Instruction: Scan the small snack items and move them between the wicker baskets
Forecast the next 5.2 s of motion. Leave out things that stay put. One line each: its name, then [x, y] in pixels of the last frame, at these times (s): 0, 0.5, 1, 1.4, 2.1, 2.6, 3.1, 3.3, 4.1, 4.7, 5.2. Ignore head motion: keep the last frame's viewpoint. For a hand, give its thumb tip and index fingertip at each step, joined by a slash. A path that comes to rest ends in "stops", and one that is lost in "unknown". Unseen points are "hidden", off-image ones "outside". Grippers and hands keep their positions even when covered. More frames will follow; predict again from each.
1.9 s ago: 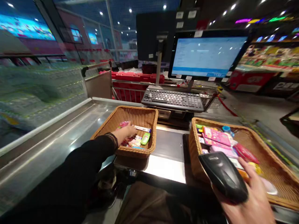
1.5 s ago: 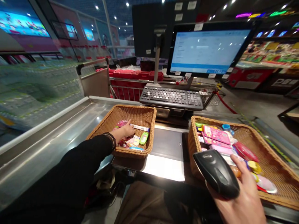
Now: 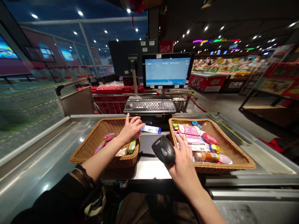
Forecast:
black handheld barcode scanner: [164, 150] [181, 151] [252, 168] [242, 165] [190, 159] [174, 156] [162, 150] [155, 150] [156, 148] [189, 136] [210, 139]
white and blue candy stick pack: [151, 129] [165, 130] [203, 146] [196, 147] stops
white and blue candy stick pack: hidden hidden [128, 137] [128, 137] [128, 137] [128, 137] [125, 137] [121, 134] [145, 132] [171, 133] [196, 135]
left hand: [140, 130]/[145, 127] [153, 132]/[157, 129] [192, 146]/[192, 144] [187, 139]/[186, 137] [123, 142]/[126, 139] [125, 141]/[127, 140] [117, 135]/[118, 136] [113, 135]/[115, 135] [135, 132]/[138, 131] [158, 135]/[161, 133] [187, 136]/[186, 135]
right hand: [172, 158]/[166, 147] [185, 160]/[185, 146] [245, 172]/[246, 168] [236, 169]/[237, 163] [187, 166]/[186, 155] [174, 163]/[173, 153] [166, 157]/[162, 146] [160, 157]/[156, 147] [163, 156]/[159, 149] [191, 148]/[189, 135] unknown

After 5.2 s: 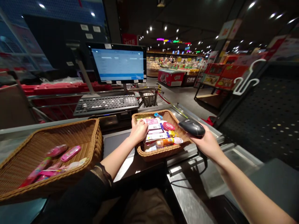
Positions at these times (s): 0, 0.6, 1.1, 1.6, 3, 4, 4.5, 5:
black handheld barcode scanner: [160, 129] [181, 127] [141, 128] [134, 131] [140, 142] [182, 135] [159, 137] [114, 148]
flat pink candy case: [71, 153] [71, 153] [71, 153] hidden [117, 133] [148, 125] stops
pink oval candy pack: [57, 150] [57, 150] [57, 150] [57, 150] [57, 150] [57, 150] [57, 150] [63, 147]
left hand: [148, 130]/[148, 128] [146, 130]/[148, 127] [66, 152]/[68, 149] [80, 156]/[83, 150] [109, 135]/[111, 133] [142, 126]/[144, 123] [123, 130]/[126, 127] [60, 151]/[55, 151]

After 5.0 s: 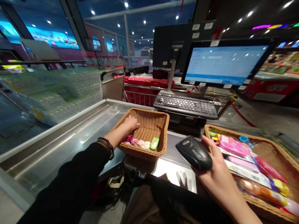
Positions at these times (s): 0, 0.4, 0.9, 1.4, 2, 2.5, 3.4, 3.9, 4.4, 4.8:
black handheld barcode scanner: [194, 153] [174, 148] [187, 148] [212, 158] [246, 175] outside outside [263, 185] [200, 162] [200, 160]
pink oval candy pack: [140, 124] [145, 124] [151, 123] [184, 131] [209, 138] [249, 178] [238, 181] hidden hidden hidden
left hand: [139, 126]/[136, 124] [140, 125]/[139, 124] [148, 126]/[148, 122] [174, 134]/[178, 129] [199, 140]/[201, 135] [238, 178]/[237, 169] [228, 180]/[226, 176] [160, 133]/[161, 132] [128, 142]/[131, 136] [132, 141]/[133, 136]
right hand: [195, 163]/[191, 151] [174, 156]/[170, 147] [187, 156]/[184, 144] [213, 169]/[211, 152] [245, 188]/[247, 168] outside outside [253, 191]/[252, 183] [200, 171]/[199, 157] [199, 170]/[199, 158]

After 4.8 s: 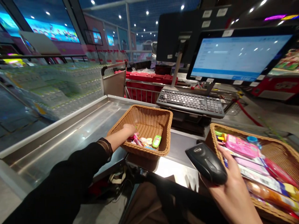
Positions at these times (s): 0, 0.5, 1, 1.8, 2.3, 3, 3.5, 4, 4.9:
black handheld barcode scanner: [206, 162] [218, 167] [220, 162] [232, 172] outside outside outside [247, 165] [251, 168]
pink candy tube with green cap: hidden [139, 130] [173, 128] [194, 136] [245, 138] [242, 139] [236, 139] stops
long pink toy candy bottle: hidden [137, 133] [137, 133] [137, 133] [137, 133] [137, 133] [137, 133] [140, 133] [146, 131]
left hand: [134, 138]/[134, 133] [135, 132]/[134, 131] [160, 128]/[160, 127] [176, 134]/[175, 132] [224, 134]/[222, 134] [226, 135]/[223, 134] [165, 121]/[165, 121] unknown
right hand: [206, 172]/[205, 160] [218, 177]/[215, 164] [221, 173]/[221, 154] [236, 185]/[234, 164] outside outside [286, 195]/[288, 184] [239, 171]/[239, 164] [242, 175]/[242, 169]

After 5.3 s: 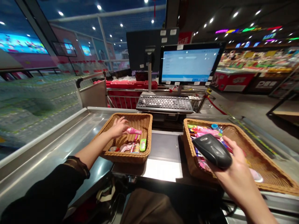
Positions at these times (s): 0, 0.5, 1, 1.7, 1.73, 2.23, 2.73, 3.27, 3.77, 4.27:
black handheld barcode scanner: [212, 151] [201, 146] [207, 150] [272, 165] [279, 168] outside outside [293, 181] [209, 154] [205, 154]
long pink toy candy bottle: [133, 131] [168, 124] [180, 126] [206, 130] [208, 130] [240, 148] [243, 151] stops
left hand: [127, 134]/[128, 131] [159, 128]/[160, 123] [170, 129]/[169, 125] [189, 133]/[188, 128] [191, 133]/[190, 128] [231, 151]/[227, 146] [234, 154]/[228, 149] [172, 126]/[172, 122] [132, 141]/[137, 142] [132, 137]/[132, 141]
right hand: [207, 157]/[208, 152] [203, 156]/[203, 140] [212, 162]/[209, 145] [264, 173]/[268, 160] [270, 175]/[274, 162] outside outside [273, 180]/outside [201, 160]/[206, 145] [198, 159]/[202, 146]

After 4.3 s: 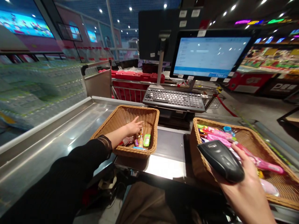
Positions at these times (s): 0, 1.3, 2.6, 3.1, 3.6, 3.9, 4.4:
black handheld barcode scanner: [221, 160] [206, 154] outside outside [273, 173] [245, 162] [241, 162]
thin pink and orange candy stick: [139, 137] [186, 126] [286, 178] [278, 181] hidden hidden hidden
left hand: [136, 131]/[136, 135] [175, 119]/[173, 122] [254, 162]/[259, 163] [253, 168]/[255, 161] [150, 121]/[151, 122] [142, 135]/[143, 135] [137, 131]/[137, 133]
right hand: [212, 164]/[217, 150] [211, 167]/[207, 151] outside outside [249, 174]/[278, 154] [233, 167]/[244, 147] [231, 168]/[236, 158]

